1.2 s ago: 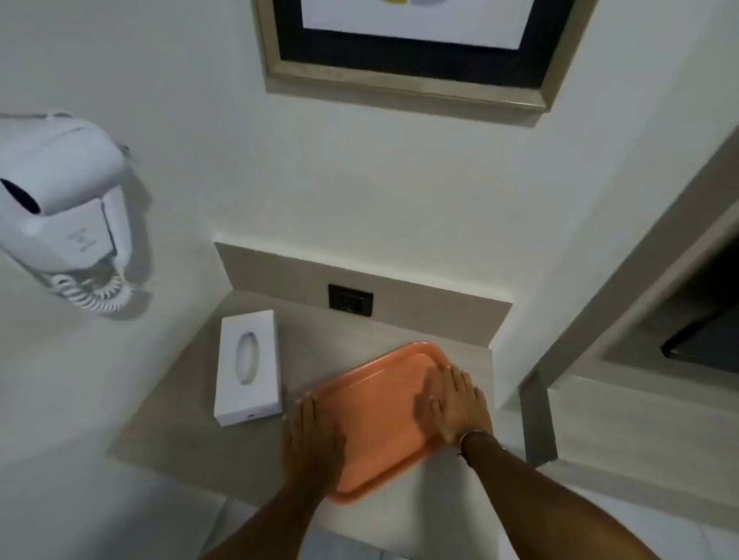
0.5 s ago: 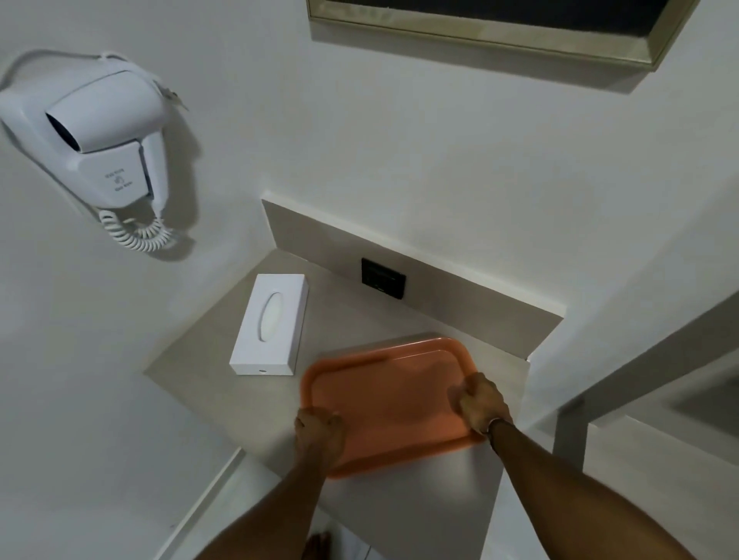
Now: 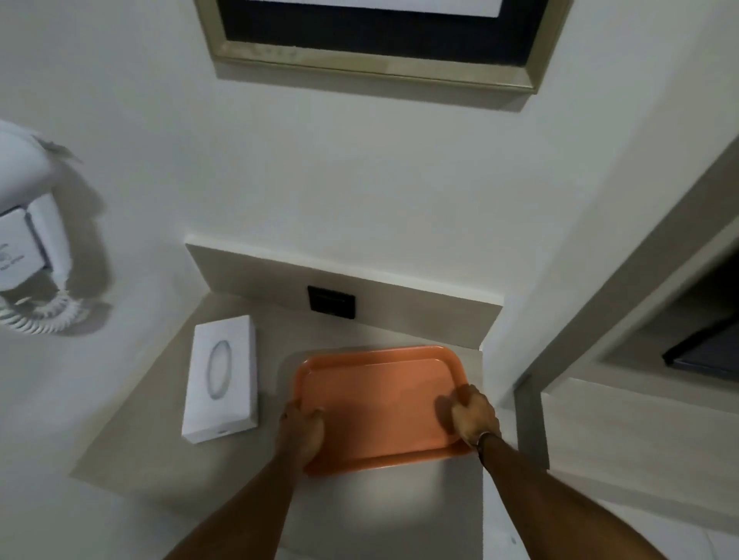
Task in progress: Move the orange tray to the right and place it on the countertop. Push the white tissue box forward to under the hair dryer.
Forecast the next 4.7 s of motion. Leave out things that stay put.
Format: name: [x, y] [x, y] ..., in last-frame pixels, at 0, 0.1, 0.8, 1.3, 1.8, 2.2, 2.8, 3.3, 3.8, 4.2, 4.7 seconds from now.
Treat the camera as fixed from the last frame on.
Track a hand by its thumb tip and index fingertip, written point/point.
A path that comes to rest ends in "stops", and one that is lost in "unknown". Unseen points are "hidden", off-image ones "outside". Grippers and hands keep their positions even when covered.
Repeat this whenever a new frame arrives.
orange plastic tray: [383, 409] [388, 405] [397, 401] [397, 398] [397, 399] [406, 383] stops
white tissue box: [221, 376] [221, 376] [221, 376] [221, 376] [221, 376] [221, 376] [221, 376] [221, 376] [218, 374] [217, 365] [209, 334]
left hand: [320, 411]/[303, 406] [323, 400]/[304, 396] [339, 380]/[317, 368] [358, 440]/[347, 398] [363, 486]/[353, 437] [376, 463]/[364, 416] [377, 460]/[363, 410] [251, 446]/[222, 409] [210, 408]/[173, 382] [213, 403]/[190, 373] [200, 364]/[184, 338]
right hand: [449, 396]/[454, 397] [457, 404]/[460, 401] [464, 421]/[468, 412] [407, 450]/[430, 421] [397, 494]/[411, 449] [403, 473]/[421, 427] [401, 466]/[418, 419] [293, 452]/[316, 403] [211, 407]/[250, 367] [208, 402]/[228, 369] [200, 363]/[223, 340]

